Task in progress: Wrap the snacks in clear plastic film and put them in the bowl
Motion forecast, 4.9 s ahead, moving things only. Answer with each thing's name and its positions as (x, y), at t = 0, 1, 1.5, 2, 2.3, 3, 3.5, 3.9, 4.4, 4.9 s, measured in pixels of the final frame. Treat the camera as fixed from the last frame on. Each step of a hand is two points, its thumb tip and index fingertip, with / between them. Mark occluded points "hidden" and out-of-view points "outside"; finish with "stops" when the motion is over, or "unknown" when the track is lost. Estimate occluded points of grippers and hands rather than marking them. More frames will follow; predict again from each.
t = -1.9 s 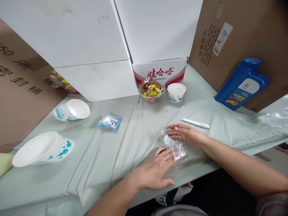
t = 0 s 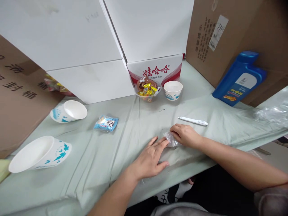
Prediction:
clear plastic film: (171, 139) (167, 131) (169, 89) hidden hidden hidden hidden hidden hidden hidden
blue snack packet: (106, 124) (106, 124) (106, 124) (106, 124) (114, 121) (160, 131) (162, 133) (160, 138) (163, 140) (162, 136)
clear plastic film: (106, 122) (106, 122) (106, 122) (106, 122) (114, 120) (163, 129) (163, 130) (151, 137) (155, 139) (162, 134)
white utility knife: (193, 121) (193, 121) (193, 121) (183, 119) (186, 120) (190, 121) (198, 123) stops
left hand: (167, 162)/(171, 143) (159, 147)/(161, 143) (162, 149)/(162, 143) (110, 125)/(97, 120) (113, 124)/(110, 118) (163, 148)/(167, 146) (162, 144)/(157, 126) (148, 134)/(146, 134) (145, 133)/(142, 134) (138, 131)/(136, 132)
right hand: (172, 131)/(171, 133) (172, 130)/(167, 133) (165, 88)/(168, 89) (180, 115)/(181, 114) (188, 121)/(187, 119) (178, 132)/(171, 130) (172, 137)/(167, 133) (165, 145)/(161, 134) (172, 142)/(165, 137) (190, 129)/(190, 131)

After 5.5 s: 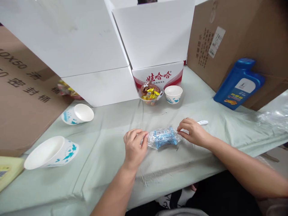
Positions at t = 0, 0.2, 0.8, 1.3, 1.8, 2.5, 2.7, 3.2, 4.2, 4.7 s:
blue snack packet: (165, 138) (165, 140) (165, 140) (165, 140) (164, 141) (159, 90) (138, 86) (142, 93) stops
clear plastic film: (163, 137) (164, 137) (163, 152) (168, 153) (170, 158) (168, 150) (168, 148) (157, 147) (160, 136) (161, 147)
left hand: (145, 135)/(148, 134) (150, 142)/(154, 141) (160, 165)/(160, 170) (153, 156)/(155, 134) (156, 156)/(155, 140) (157, 154)/(148, 136) (157, 154)/(148, 136) (156, 151)/(146, 136) (142, 157)/(139, 158) (142, 142)/(139, 134)
right hand: (179, 132)/(178, 132) (180, 138)/(176, 129) (182, 162)/(184, 162) (180, 146)/(183, 141) (174, 143)/(172, 129) (162, 97)/(157, 86) (143, 88)/(137, 82) (167, 152)/(163, 144) (192, 150)/(190, 152) (186, 136)/(182, 133)

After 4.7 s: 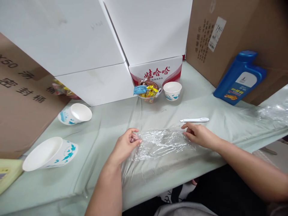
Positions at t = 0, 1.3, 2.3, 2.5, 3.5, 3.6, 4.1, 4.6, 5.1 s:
clear plastic film: (161, 144) (163, 139) (162, 140) (161, 141) (159, 137) (159, 136) (175, 147) (169, 146) (169, 148)
left hand: (141, 140)/(139, 132) (153, 149)/(154, 135) (138, 143)/(139, 143) (137, 139)/(136, 137) (154, 142)/(151, 131) (162, 150)/(161, 138) (171, 162)/(172, 163) (164, 152)/(162, 150) (166, 153)/(166, 143)
right hand: (185, 133)/(182, 130) (184, 151)/(181, 146) (185, 130)/(184, 132) (184, 130)/(185, 132) (186, 152)/(176, 144) (184, 149)/(179, 149) (195, 141)/(178, 139) (174, 143)/(168, 132) (176, 140)/(170, 132)

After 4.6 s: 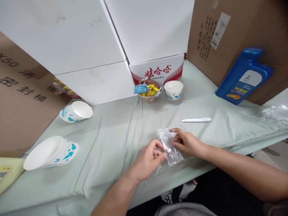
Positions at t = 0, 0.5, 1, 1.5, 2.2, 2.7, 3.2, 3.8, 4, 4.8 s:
blue snack packet: (141, 89) (141, 89) (141, 89) (141, 89) (141, 89) (141, 89) (141, 89) (141, 89) (142, 89) (186, 67)
clear plastic film: (170, 146) (169, 148) (169, 148) (174, 144) (170, 145) (168, 75) (189, 81) (189, 61) (189, 61) hidden
small white paper bowl with teal print: (173, 90) (173, 90) (173, 90) (173, 90) (173, 90) (173, 90) (192, 86) (190, 64) stops
clear bowl of yellow and brown snacks: (150, 91) (150, 91) (150, 91) (150, 91) (150, 91) (150, 91) (150, 91) (150, 91) (151, 91) (195, 72)
left hand: (165, 153)/(163, 150) (167, 153)/(167, 143) (169, 155)/(172, 141) (163, 150)/(172, 149) (166, 151)/(171, 144) (164, 148)/(167, 144) stops
right hand: (174, 143)/(169, 132) (177, 140)/(171, 132) (179, 160)/(177, 163) (177, 138)/(178, 137) (177, 149)/(173, 146) (174, 80)/(172, 80) (191, 90)/(191, 88) (168, 93)/(165, 86) (162, 96)/(162, 93) (189, 90)/(195, 80)

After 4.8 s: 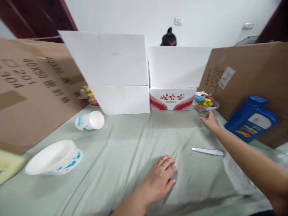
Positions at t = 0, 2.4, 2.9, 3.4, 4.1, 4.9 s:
small white paper bowl with teal print: (90, 121) hidden (64, 134) (36, 138) (81, 148) (130, 158)
translucent pink plastic bowl: (94, 103) hidden (90, 116) (84, 124) (104, 126) (129, 130)
bunch of film-wrapped colorful snacks: (88, 95) hidden (77, 104) (70, 110) (92, 113) (120, 118)
film-wrapped white snack packet: hidden hidden (90, 110) (81, 119) (99, 124) (122, 130)
right hand: (200, 117)/(206, 109) (142, 152)/(141, 156) (141, 152)/(141, 154) (141, 152)/(140, 153) (141, 151)/(139, 152) (138, 147)/(138, 144)

